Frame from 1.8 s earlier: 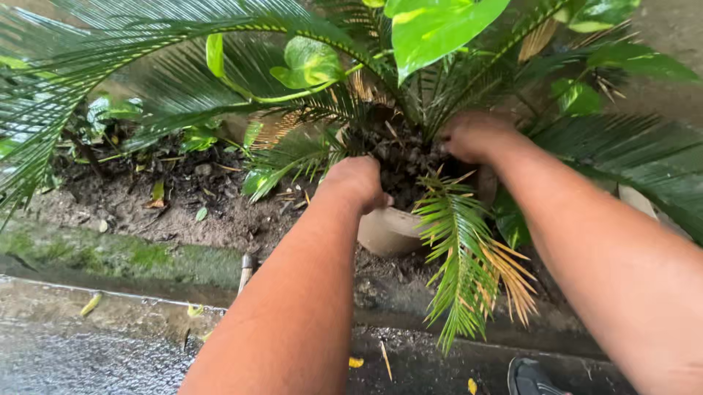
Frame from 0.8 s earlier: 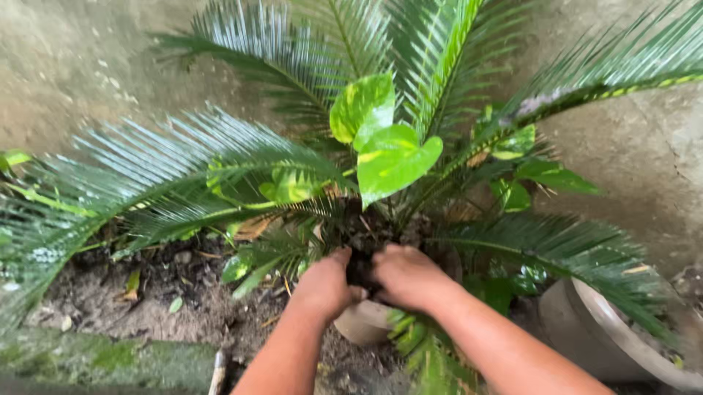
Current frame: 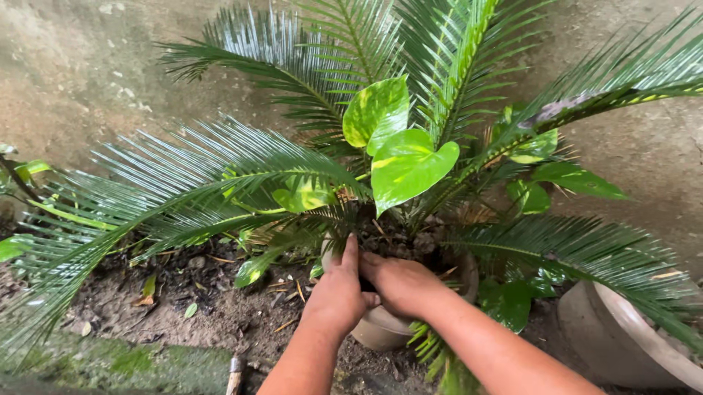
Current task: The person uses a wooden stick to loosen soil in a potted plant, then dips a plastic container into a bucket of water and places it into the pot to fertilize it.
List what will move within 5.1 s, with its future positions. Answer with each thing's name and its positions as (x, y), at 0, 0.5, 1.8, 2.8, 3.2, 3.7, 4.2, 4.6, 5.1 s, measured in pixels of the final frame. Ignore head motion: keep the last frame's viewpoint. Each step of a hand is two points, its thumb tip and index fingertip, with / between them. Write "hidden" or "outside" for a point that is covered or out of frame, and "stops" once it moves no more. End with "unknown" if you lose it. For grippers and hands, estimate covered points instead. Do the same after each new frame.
right hand: (376, 292)/(352, 268) (364, 270)/(358, 247) (368, 300)/(352, 265) (391, 297)/(380, 295) (406, 273)/(393, 262) (382, 302)/(368, 292) (384, 296)/(373, 281) (403, 274)/(392, 269) (400, 268)/(400, 268)

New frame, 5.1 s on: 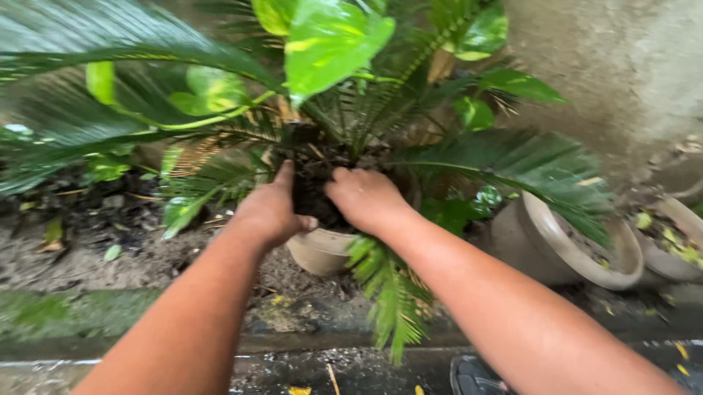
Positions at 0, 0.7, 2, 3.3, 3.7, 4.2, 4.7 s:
small white plastic container with blue stripe: hidden hidden hidden outside outside outside (276, 384)
left hand: (312, 228)/(281, 158) (317, 225)/(283, 157) (316, 224)/(286, 156) outside outside outside (284, 384)/(258, 368)
right hand: (343, 198)/(344, 199) (343, 216)/(331, 213) (357, 195)/(358, 172) outside outside (7, 357)/(26, 314) (330, 262)/(324, 259)

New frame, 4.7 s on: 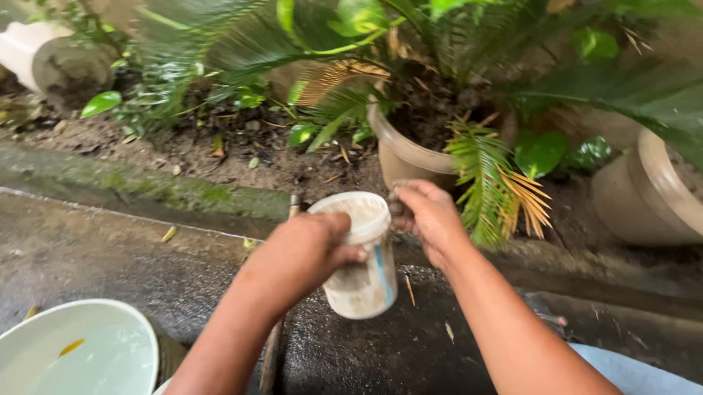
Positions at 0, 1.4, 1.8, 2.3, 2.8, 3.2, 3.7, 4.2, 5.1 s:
small white plastic container with blue stripe: (355, 258) (346, 322) (342, 318) (339, 328) (343, 339) (344, 345) (343, 342) (344, 330) (385, 273)
left hand: (361, 258)/(342, 246) (372, 333)/(364, 302) (375, 320)/(352, 287) (375, 330)/(349, 296) (376, 341)/(352, 298) (378, 348)/(354, 303) (377, 345)/(357, 300) (375, 335)/(355, 297) (353, 239)/(350, 243)
right hand: (401, 191)/(396, 189) (375, 278)/(370, 286) (377, 253)/(375, 266) (378, 263)/(372, 265) (368, 280)/(361, 278) (368, 275)/(364, 278) (382, 273)/(370, 287) (378, 265)/(382, 279) (349, 276)/(385, 254)

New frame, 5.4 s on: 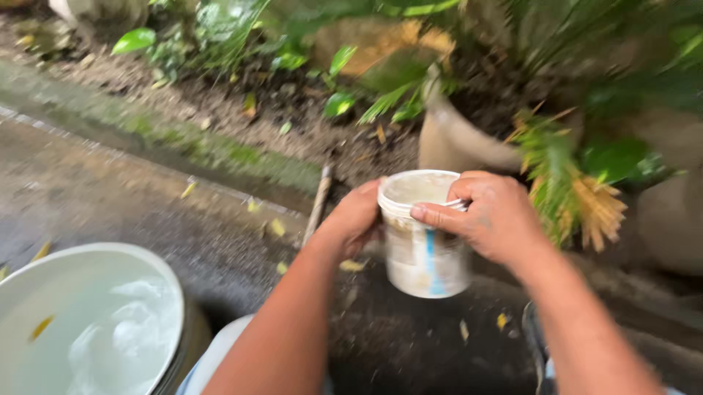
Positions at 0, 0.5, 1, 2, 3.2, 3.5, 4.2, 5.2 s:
small white plastic container with blue stripe: (426, 234) (481, 133) (652, 83) (608, 105) (608, 107) (620, 100) (655, 74) (633, 93)
left hand: (395, 185)/(408, 190) (474, 126)/(444, 83) (484, 96)/(460, 81) (433, 107)/(433, 95) (406, 97)/(405, 88) (409, 98)/(404, 87) (407, 96)/(402, 86) (414, 100)/(405, 91)
right hand: (417, 214)/(455, 215) (558, 134)/(533, 117) outside/(671, 75) outside/(627, 120) outside/(630, 121) outside/(639, 108) outside/(678, 83) outside/(666, 92)

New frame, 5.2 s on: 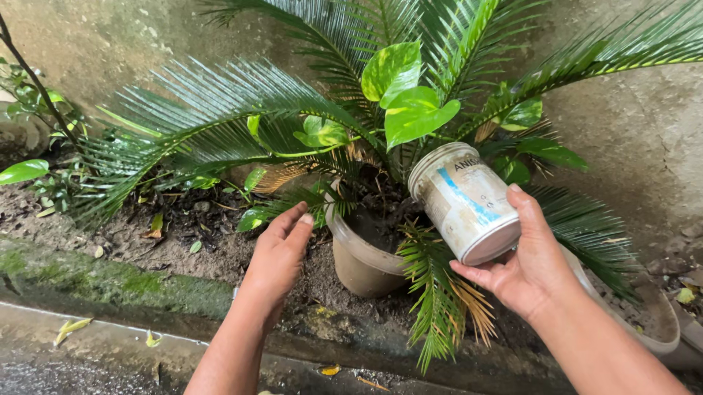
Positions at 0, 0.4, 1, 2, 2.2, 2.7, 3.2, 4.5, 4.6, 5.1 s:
small white plastic container with blue stripe: (466, 203) (464, 203) (470, 205) (336, 237) (241, 266) outside outside (332, 255) (364, 249) (436, 241)
left hand: (309, 219)/(305, 206) (317, 223)/(313, 208) (347, 234)/(335, 215) (297, 225)/(293, 217) (214, 263)/(200, 252) outside outside (331, 266)/(296, 244) (368, 260)/(340, 236) (421, 247)/(410, 180)
right hand: (513, 190)/(489, 198) (510, 187)/(486, 195) (507, 188)/(492, 195) (396, 233)/(361, 245) (349, 240)/(343, 247) (38, 340)/(61, 321) (52, 356)/(77, 336) (414, 242)/(332, 246) (438, 251)/(355, 248) (478, 265)/(424, 242)

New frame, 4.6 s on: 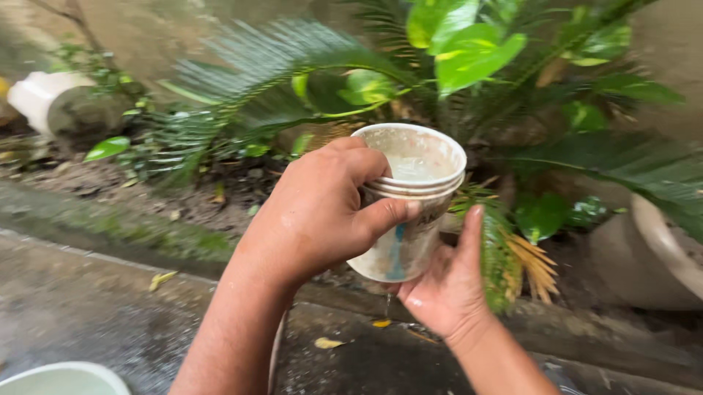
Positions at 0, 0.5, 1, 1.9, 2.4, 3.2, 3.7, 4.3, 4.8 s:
small white plastic container with blue stripe: (404, 204) (484, 201) (541, 165) (528, 164) (531, 162) (530, 159) (527, 172) (521, 178) (513, 177)
left hand: (409, 216)/(379, 192) (466, 202)/(454, 130) (393, 173)/(370, 137) (379, 193)/(359, 157) (398, 185)/(379, 151) (393, 178)/(371, 141) (378, 178)/(355, 147) (368, 173)/(347, 146) (367, 175)/(347, 147)
right hand: (486, 210)/(396, 210) (533, 225)/(471, 203) (597, 192)/(543, 158) (584, 190)/(535, 172) (590, 191)/(533, 178) (593, 182)/(538, 167) (583, 184)/(534, 171) (580, 188)/(536, 180) (573, 185)/(529, 179)

